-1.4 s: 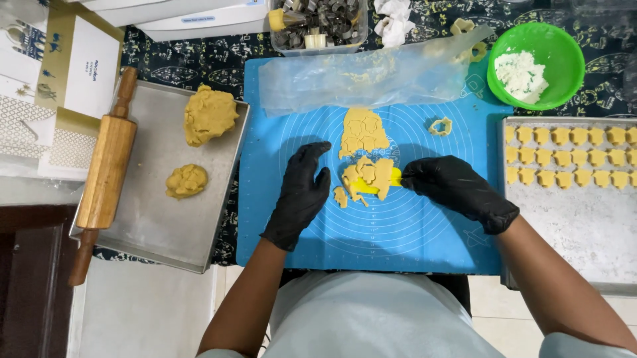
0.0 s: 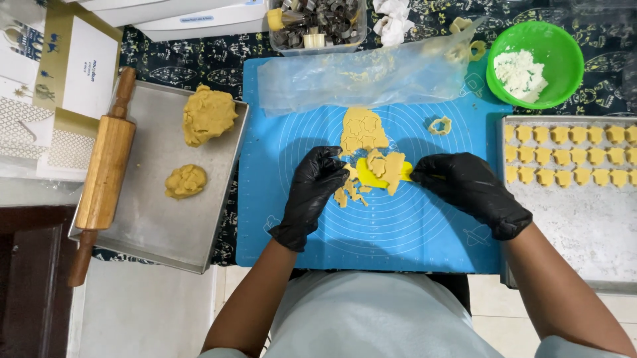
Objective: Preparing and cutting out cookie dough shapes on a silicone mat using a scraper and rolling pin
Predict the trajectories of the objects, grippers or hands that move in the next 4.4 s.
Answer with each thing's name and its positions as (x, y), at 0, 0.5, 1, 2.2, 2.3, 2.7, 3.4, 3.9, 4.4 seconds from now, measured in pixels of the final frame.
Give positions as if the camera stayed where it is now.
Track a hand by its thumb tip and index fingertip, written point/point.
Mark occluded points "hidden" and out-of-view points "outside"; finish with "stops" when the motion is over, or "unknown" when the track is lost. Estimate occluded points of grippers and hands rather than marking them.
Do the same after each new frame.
small cut-out dough cookie: (350, 172) (370, 170) (471, 163) (513, 195) stops
left hand: (347, 173)/(340, 149) (366, 176)/(362, 149) (350, 175)/(342, 165) (342, 175)/(339, 160) (342, 175)/(339, 160) (341, 178)/(337, 162) (345, 174)/(349, 159) (376, 171)/(379, 152) (355, 166)/(359, 150)
right hand: (416, 177)/(414, 164) (372, 179)/(373, 156) (472, 173)/(467, 150) (524, 202)/(519, 188) (519, 208)/(518, 187) (531, 177)/(530, 173) (411, 183)/(413, 161) (409, 184)/(406, 168) (421, 194)/(411, 176)

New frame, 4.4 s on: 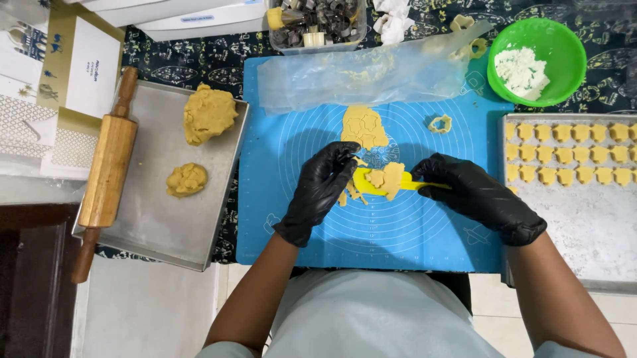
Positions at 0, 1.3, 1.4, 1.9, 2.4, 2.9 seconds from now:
left hand: (354, 165)/(358, 150) (354, 177)/(354, 165) (345, 179)/(352, 156) (380, 189)/(381, 155) (375, 188)/(377, 159) (382, 175)/(384, 158)

